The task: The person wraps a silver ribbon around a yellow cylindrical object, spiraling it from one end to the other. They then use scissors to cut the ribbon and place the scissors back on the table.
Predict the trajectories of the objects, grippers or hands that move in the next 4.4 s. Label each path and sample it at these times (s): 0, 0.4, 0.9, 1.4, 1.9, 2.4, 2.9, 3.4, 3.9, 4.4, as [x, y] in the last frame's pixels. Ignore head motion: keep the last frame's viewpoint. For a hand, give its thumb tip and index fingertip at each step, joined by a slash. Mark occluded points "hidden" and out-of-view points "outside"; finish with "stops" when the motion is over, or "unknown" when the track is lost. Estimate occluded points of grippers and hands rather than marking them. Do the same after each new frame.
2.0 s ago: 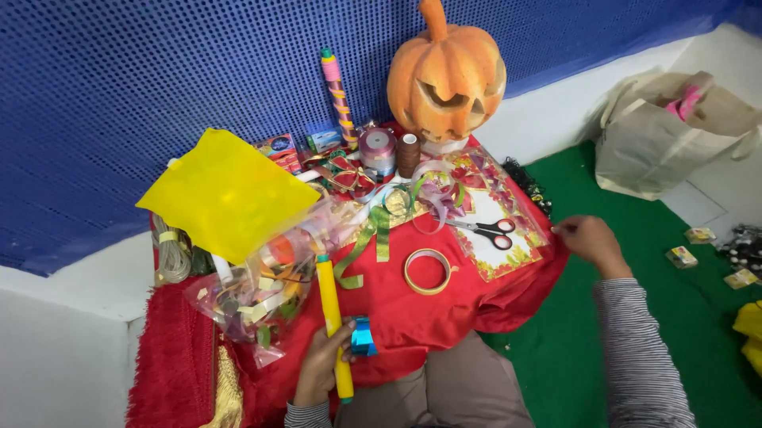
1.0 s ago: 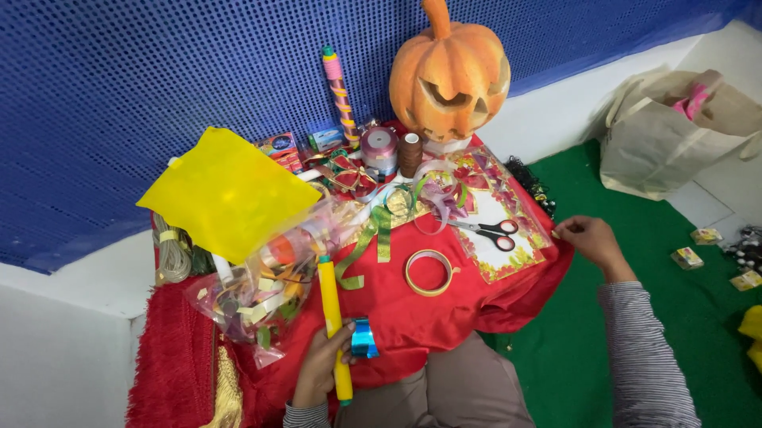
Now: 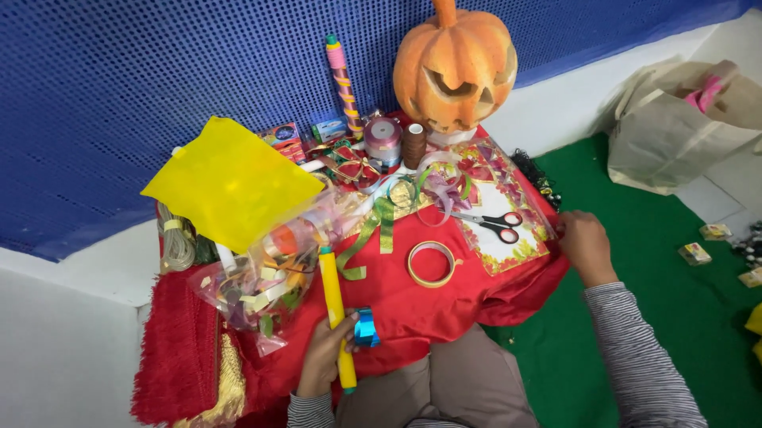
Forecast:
yellow cylinder with green ends: [337, 319] [338, 319] [340, 321] [339, 322] [342, 321] [342, 323] [343, 322] [344, 322] [342, 318] [354, 240]
shiny blue ribbon: [366, 328] [368, 328] [375, 334] [385, 230] [340, 142] stops
silver ribbon: hidden hidden hidden hidden hidden [341, 210] [340, 211] [330, 214] [357, 207] [392, 196]
clear plastic bag of ribbon scraps: [270, 275] [270, 275] [270, 275] [270, 275] [270, 275] [270, 275] [270, 275] [270, 275] [270, 275] [285, 266]
left hand: [357, 313]/[357, 315] [357, 314]/[356, 312] [360, 317]/[361, 317] [355, 310]/[356, 315] [352, 310]/[363, 313] [356, 313]/[354, 325] [356, 313]/[355, 326] [357, 312]/[354, 325] [354, 310]/[352, 323] [365, 235]/[362, 214]
right hand: [566, 234]/[561, 229] [564, 228]/[567, 208] [430, 307]/[424, 315] [385, 227]/[398, 242] [353, 143]/[354, 139] [342, 197]/[332, 198] [342, 209]/[338, 208] [320, 215]/[314, 212] [375, 204]/[378, 203] [395, 181]/[398, 188]

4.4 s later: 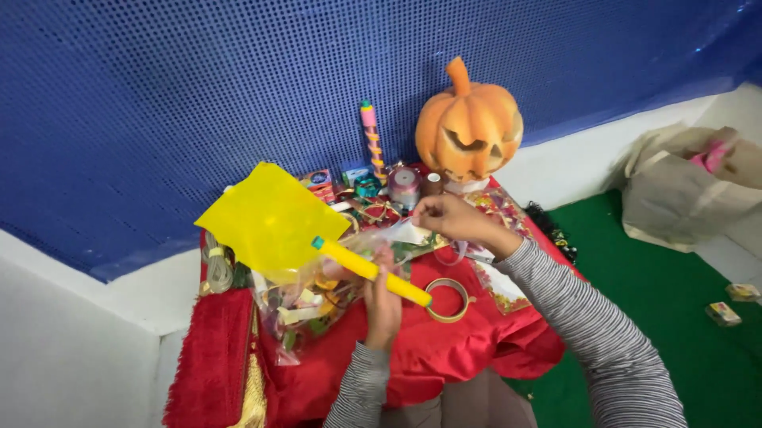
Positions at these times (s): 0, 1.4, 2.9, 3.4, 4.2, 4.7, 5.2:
yellow cylinder with green ends: [373, 272] [403, 304] [435, 349] [445, 358] [446, 362] [448, 362] [438, 372]
silver ribbon: [408, 233] [501, 399] [471, 365] [475, 369] [473, 382] [473, 383] [470, 377]
clear plastic bag of ribbon scraps: [310, 291] [307, 275] stops
left hand: [383, 268]/[381, 250] [419, 304]/[420, 304] [447, 367]/[432, 361] [444, 376]/[434, 382] [453, 373]/[455, 360] [449, 368]/[456, 346] [441, 362]/[447, 356]
right hand: [412, 220]/[414, 226] [514, 425]/[518, 411] [463, 343]/[462, 334] [467, 344]/[475, 303] [463, 354]/[460, 321] [463, 356]/[459, 322] [475, 357]/[471, 351]

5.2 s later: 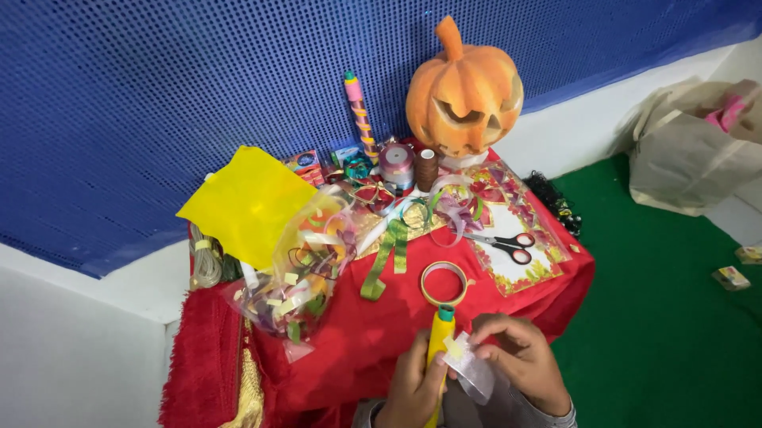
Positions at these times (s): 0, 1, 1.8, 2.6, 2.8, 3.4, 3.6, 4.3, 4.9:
yellow cylinder with green ends: [438, 363] [439, 362] [442, 362] [446, 386] [444, 387] [442, 386] [442, 386] [441, 383] [439, 377]
left hand: [441, 353]/[448, 345] [437, 357]/[456, 354] [437, 347]/[449, 369] [446, 357]/[469, 369] [442, 350]/[464, 377] [442, 347]/[458, 372] [441, 346]/[457, 375] [437, 342]/[456, 380] [444, 343]/[455, 365]
right hand: [476, 350]/[471, 343] [452, 352]/[459, 328] [452, 351]/[457, 324] [465, 365]/[460, 341] [463, 364]/[457, 343] [463, 360]/[456, 338] [462, 360]/[455, 339] [459, 351]/[454, 335] [455, 345]/[453, 329]

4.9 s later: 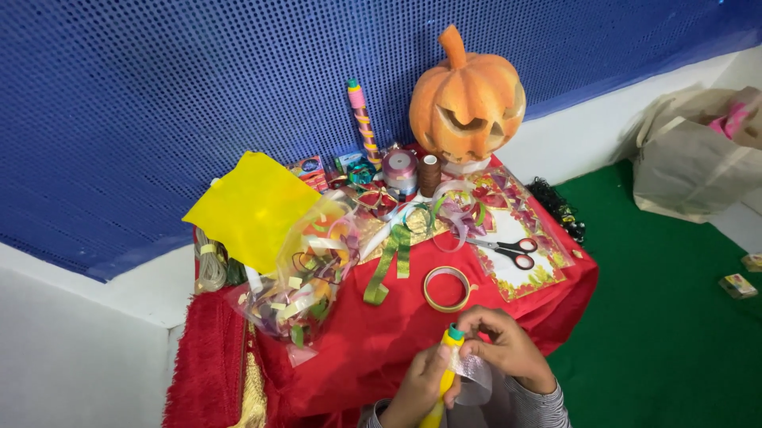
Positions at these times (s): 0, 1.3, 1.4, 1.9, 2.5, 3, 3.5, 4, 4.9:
yellow cylinder with green ends: [443, 380] [438, 378] [438, 378] [441, 352] [437, 342] [437, 339] [437, 364] [427, 366] [422, 353]
silver ribbon: [474, 372] [470, 368] [470, 368] [475, 355] [464, 353] [466, 346] [466, 350] [450, 349] [443, 350]
left hand: [448, 346]/[459, 369] [443, 340]/[454, 366] [444, 341]/[453, 370] [459, 358]/[429, 315] [446, 347]/[424, 317] [446, 345]/[429, 314] [435, 349]/[424, 316] [415, 341]/[427, 328] [418, 341]/[406, 302]
right hand: [459, 348]/[457, 333] [448, 344]/[450, 330] [449, 344]/[451, 331] [462, 328]/[468, 319] [454, 337]/[453, 287] [464, 321]/[462, 290] [456, 329]/[455, 299] [440, 327]/[444, 320] [432, 339]/[436, 336]

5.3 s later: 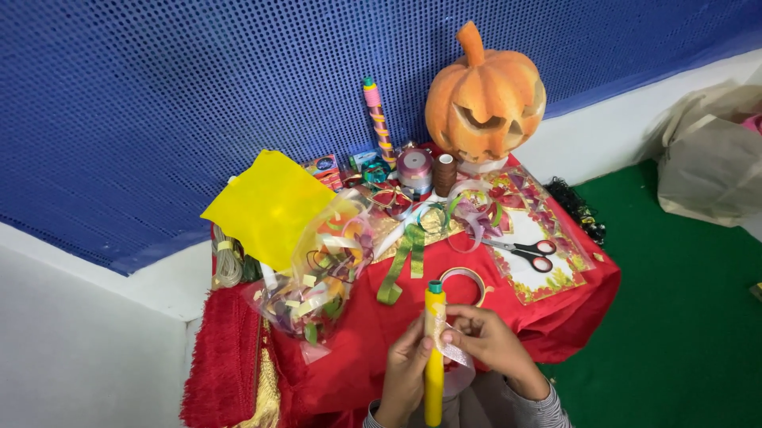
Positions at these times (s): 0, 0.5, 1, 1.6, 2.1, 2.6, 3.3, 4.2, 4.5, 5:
yellow cylinder with green ends: [435, 353] [436, 356] [437, 339] [433, 326] [426, 323] [428, 336] [424, 337] [421, 346] [424, 349] [424, 352]
silver ribbon: [452, 351] [456, 349] [463, 336] [457, 343] [459, 339] [455, 345] [450, 347] [449, 348] [450, 356] [450, 362]
left hand: [430, 338]/[433, 310] [432, 336]/[421, 300] [441, 343]/[443, 330] [440, 341]/[417, 306] [435, 339]/[420, 313] [428, 338]/[410, 309] [421, 337]/[413, 313] [403, 337]/[408, 316] [407, 338]/[418, 318] [408, 336]/[422, 322]
right hand: [443, 336]/[434, 311] [440, 335]/[431, 328] [450, 320]/[454, 312] [443, 326]/[451, 326] [451, 322]/[456, 323] [447, 327]/[453, 326] [441, 332]/[443, 329] [440, 331]/[442, 336] [436, 334]/[437, 335] [434, 342]/[423, 333]

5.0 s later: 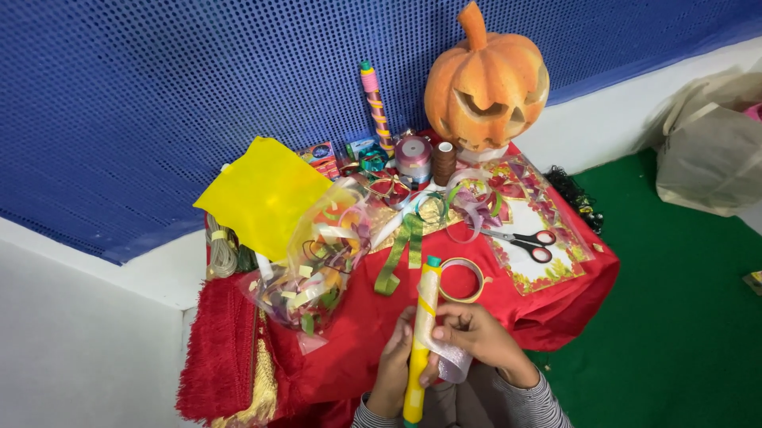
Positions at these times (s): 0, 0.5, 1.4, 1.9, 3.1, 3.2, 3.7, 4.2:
yellow cylinder with green ends: [421, 341] [418, 334] [440, 318] [431, 314] [423, 315] [425, 317] [427, 319] [420, 314]
silver ribbon: [448, 352] [448, 352] [461, 340] [456, 334] [449, 333] [450, 335] [450, 337] [445, 334]
left hand: [406, 326]/[420, 311] [401, 321]/[413, 307] [416, 335]/[432, 310] [423, 331]/[436, 334] [411, 327]/[430, 308] [410, 327]/[437, 312] [408, 331]/[425, 299] [407, 331]/[412, 297]
right hand: [432, 332]/[421, 323] [434, 333]/[425, 301] [444, 320]/[432, 299] [443, 316]/[440, 310] [442, 315]/[441, 317] [441, 316]/[441, 319] [448, 320]/[449, 327] [443, 330]/[432, 324]

